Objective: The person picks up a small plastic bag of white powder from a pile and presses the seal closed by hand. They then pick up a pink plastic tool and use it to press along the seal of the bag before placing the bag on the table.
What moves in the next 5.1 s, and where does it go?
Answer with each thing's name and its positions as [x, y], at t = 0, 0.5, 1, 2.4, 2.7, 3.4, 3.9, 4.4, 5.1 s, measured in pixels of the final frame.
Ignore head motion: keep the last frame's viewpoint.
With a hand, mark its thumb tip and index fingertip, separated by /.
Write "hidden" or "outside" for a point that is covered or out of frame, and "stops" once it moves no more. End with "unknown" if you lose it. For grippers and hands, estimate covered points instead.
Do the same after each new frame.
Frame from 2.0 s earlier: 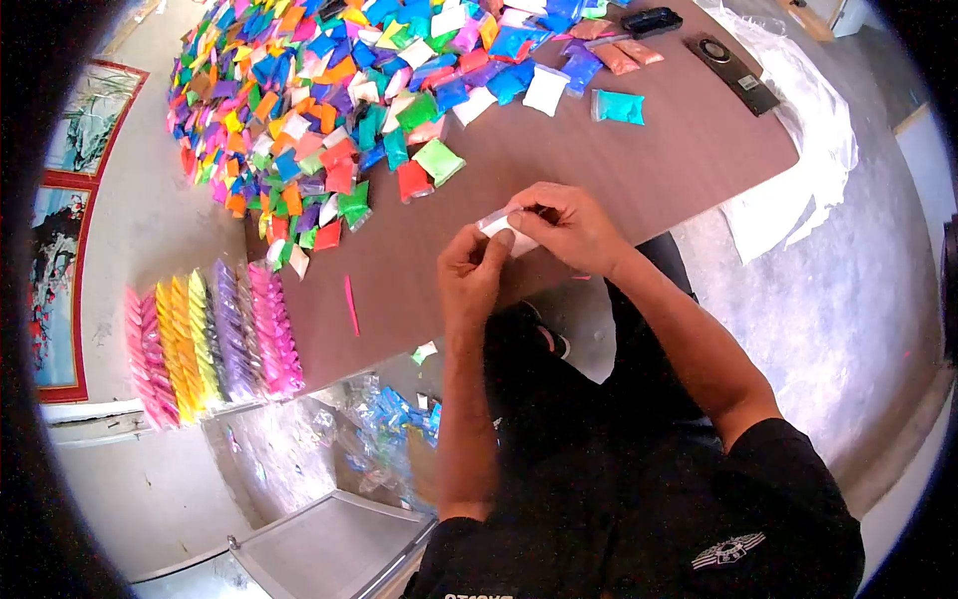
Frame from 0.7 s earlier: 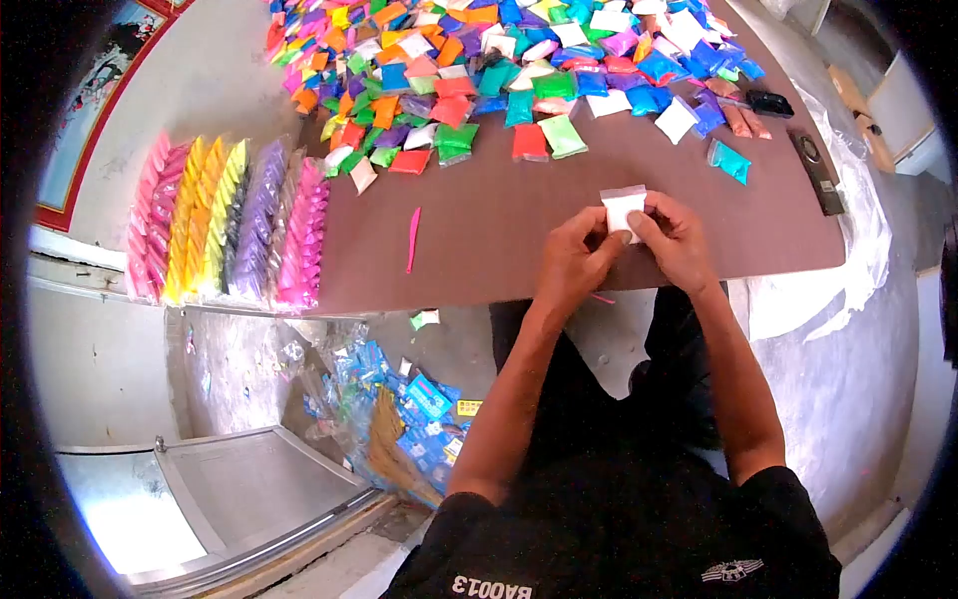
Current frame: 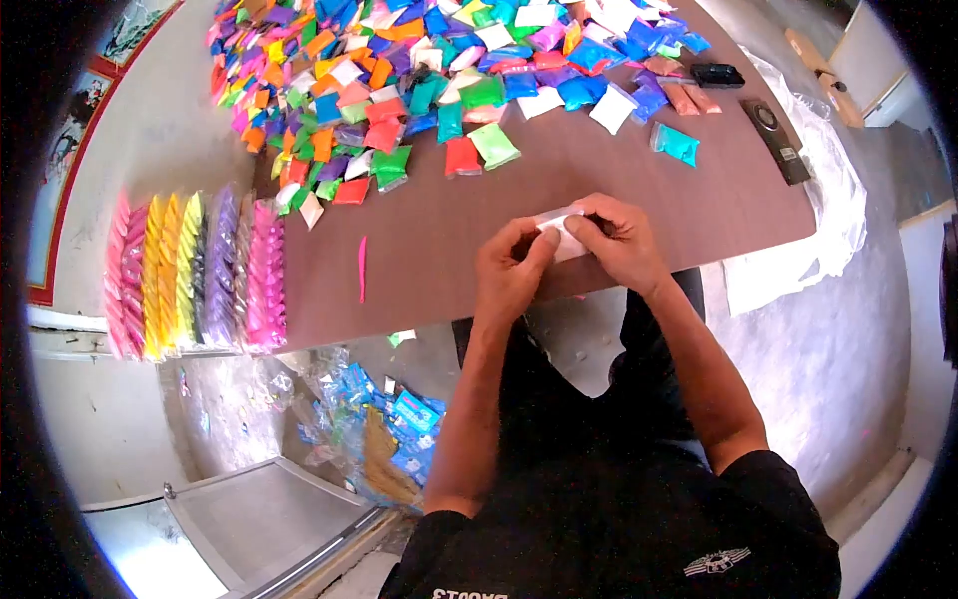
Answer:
pink plastic tool: [362, 268] [362, 268] [362, 268] [362, 268] [362, 268] [390, 245] [534, 229] [536, 216] [560, 201]
left hand: [551, 234]/[550, 231] [553, 232]/[553, 230] [554, 233]/[553, 232] [532, 228]/[528, 219] [383, 256]/[372, 251] [381, 266]/[380, 259] [519, 244]/[519, 236] [515, 224]/[510, 223] [536, 213]/[533, 211]
right hand: [573, 222]/[567, 215] [572, 226]/[568, 220] [569, 226]/[566, 223] [563, 224]/[561, 214] [564, 217]/[570, 188] [559, 268]/[555, 240] stops

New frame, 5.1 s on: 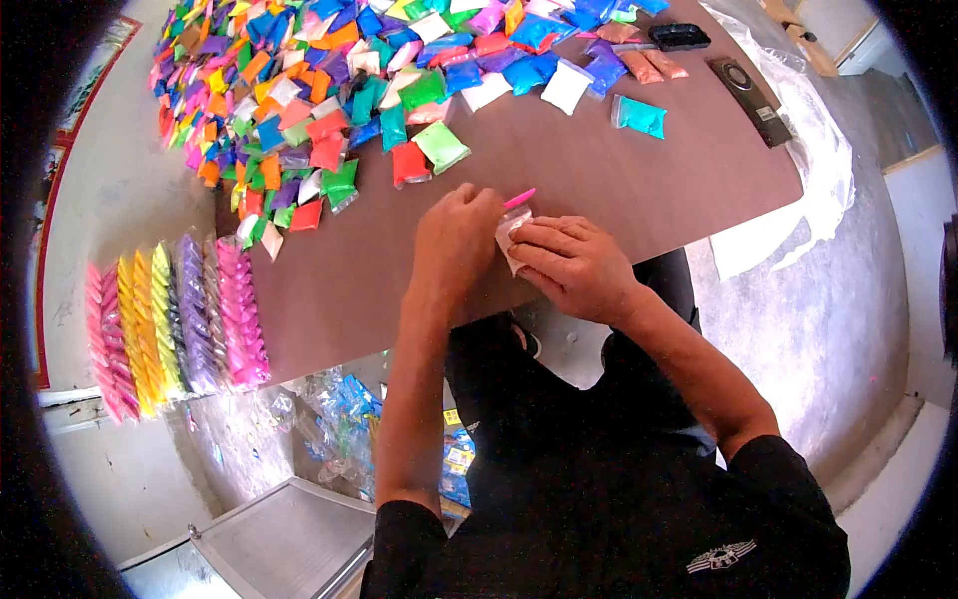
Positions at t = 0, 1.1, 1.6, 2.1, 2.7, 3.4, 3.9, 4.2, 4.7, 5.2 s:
pink plastic tool: [515, 201] [491, 247] [493, 258] [501, 271] [471, 272] [494, 282] [489, 278] [459, 274] [430, 279] [409, 287]
left hand: [491, 216]/[488, 214] [492, 255]/[487, 252] [497, 270]/[492, 266] [508, 280]/[501, 276] [483, 281]/[478, 281] [507, 290]/[502, 288] [505, 285]/[498, 286] [476, 280]/[470, 283] [443, 279]/[441, 283] [432, 276]/[432, 278]
right hand: [525, 270]/[516, 250] [531, 269]/[525, 251] [526, 259]/[528, 244] [529, 256]/[528, 244] [532, 254]/[531, 245] [526, 255]/[533, 248] [527, 253]/[536, 243] [524, 255]/[535, 248] [522, 259]/[525, 229] [523, 267]/[510, 252]

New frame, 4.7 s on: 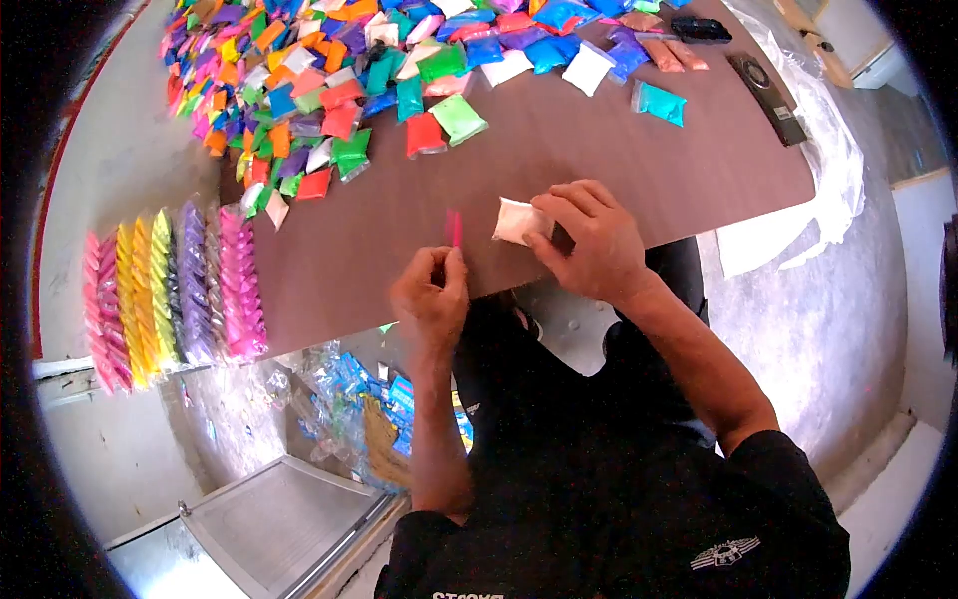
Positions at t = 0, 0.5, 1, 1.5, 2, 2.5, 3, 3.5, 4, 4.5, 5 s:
pink plastic tool: [457, 234] [445, 229] [513, 232] [514, 214] [499, 193] [489, 210] [493, 209] [480, 229] [494, 236] [496, 239] [488, 237]
left hand: [455, 251]/[452, 255] [444, 247]/[443, 249] [504, 254]/[499, 247] [500, 233]/[495, 232] [490, 209]/[480, 209] [485, 228]/[479, 232] [483, 231]/[477, 228] [476, 251]/[472, 251] [494, 254]/[488, 255] [496, 257]/[488, 263] [490, 254]/[483, 262]
right hand: [538, 234]/[543, 203] [538, 243]/[527, 226] [535, 256]/[529, 234] [536, 254]/[529, 236] [539, 257]/[533, 237] [544, 251]/[542, 241] [540, 252]/[540, 241] [540, 220]/[529, 205] [536, 239]/[538, 212] [533, 233]/[543, 211] [533, 228]/[545, 213]

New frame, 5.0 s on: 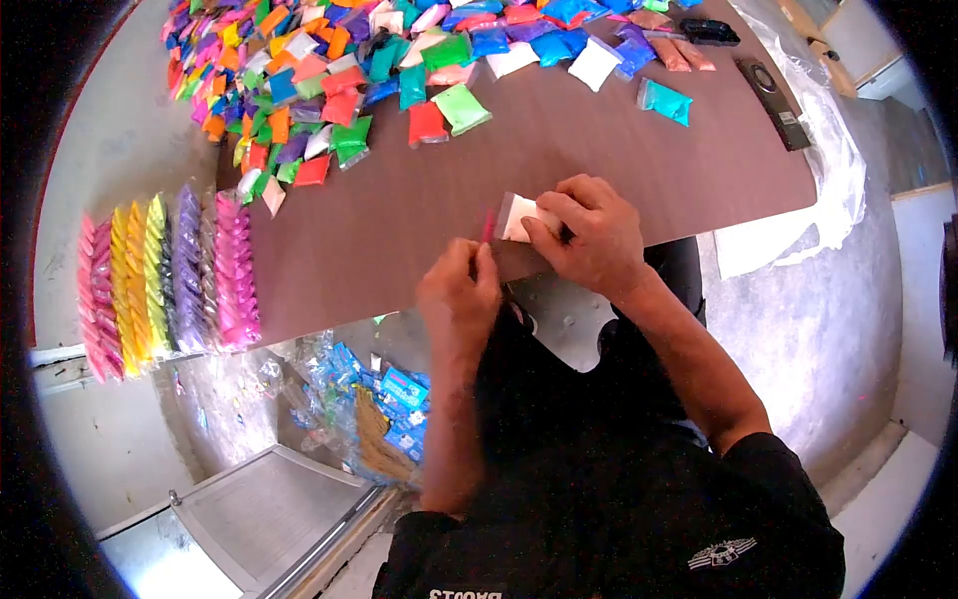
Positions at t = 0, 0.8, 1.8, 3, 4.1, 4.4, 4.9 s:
small zip bag of white powder: [522, 219] [520, 217] [525, 218] [411, 193] stops
pink plastic tool: [488, 229] [520, 227] [344, 217] [340, 208] [340, 211] [340, 213] [345, 223]
small zip bag of white powder: [512, 60] [512, 60] [512, 60] [512, 60] [557, 199] [579, 190] [575, 189]
left hand: [489, 247]/[482, 254] [512, 247]/[505, 250] [345, 232]/[343, 237] [336, 225]/[338, 230] [340, 227]/[338, 231] [340, 227]/[336, 232] [372, 237]/[357, 233]
right hand: [535, 221]/[547, 207] [540, 215]/[551, 211] [535, 232]/[540, 207] [497, 87]/[495, 63] [548, 215]/[553, 173] [563, 212]/[565, 188] [571, 216]/[563, 192]

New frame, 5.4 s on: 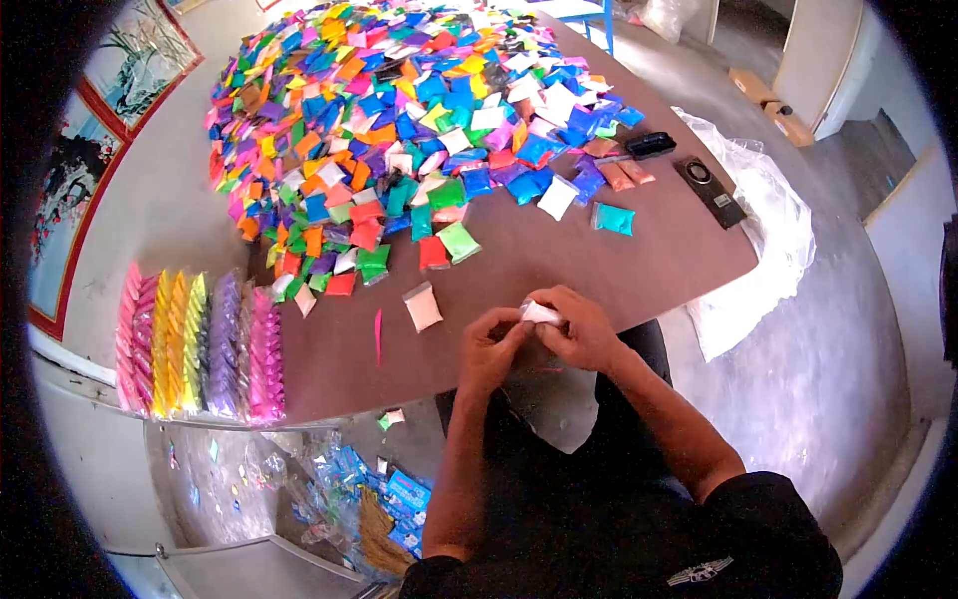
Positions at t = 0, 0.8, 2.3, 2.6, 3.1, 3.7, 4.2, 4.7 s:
small zip bag of white powder: [540, 313] [528, 325] [537, 321] [540, 328] [545, 338] [540, 330] stops
right hand: [546, 324]/[537, 294] [540, 323]/[531, 310] stops

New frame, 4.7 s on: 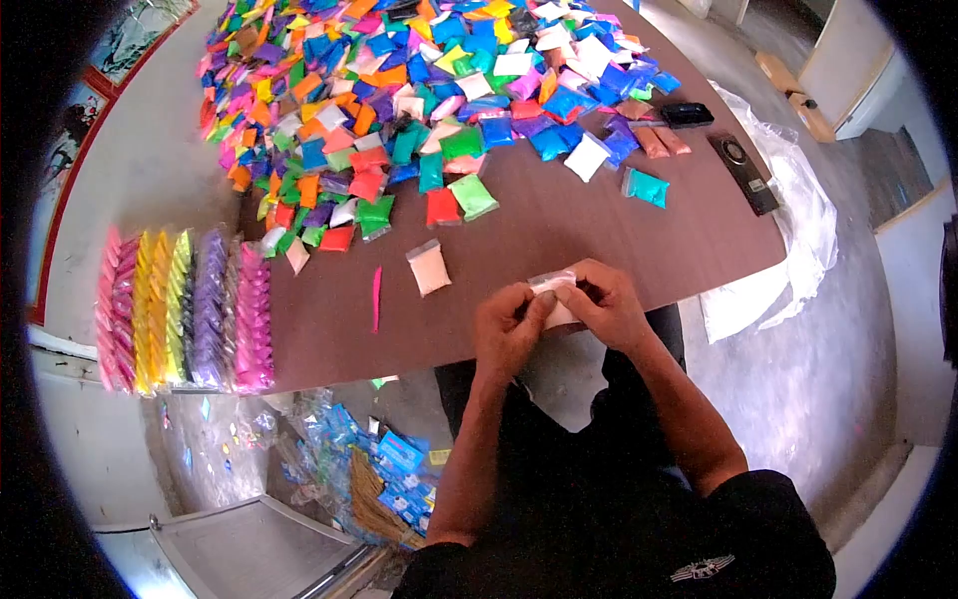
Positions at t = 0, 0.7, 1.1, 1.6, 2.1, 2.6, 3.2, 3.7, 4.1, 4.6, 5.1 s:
small zip bag of white powder: [555, 297] [563, 279] [572, 269] [557, 283] [555, 293] [552, 308] [553, 307] [550, 302] [553, 290] stops
left hand: [546, 299]/[540, 308] [561, 302]/[555, 292] [571, 311]/[552, 276] [555, 302]/[548, 287] [547, 297]/[546, 289] [542, 295]/[543, 291] [543, 293]/[544, 287] [550, 299]/[544, 297] [551, 297]/[547, 293] [544, 291]/[547, 291] [553, 298]/[548, 297]
right hand: [562, 288]/[561, 281] [570, 277]/[566, 269] [585, 253]/[582, 242] [568, 279]/[564, 269] [566, 285]/[564, 282] [561, 290]/[560, 290] [562, 291]/[561, 289] stops

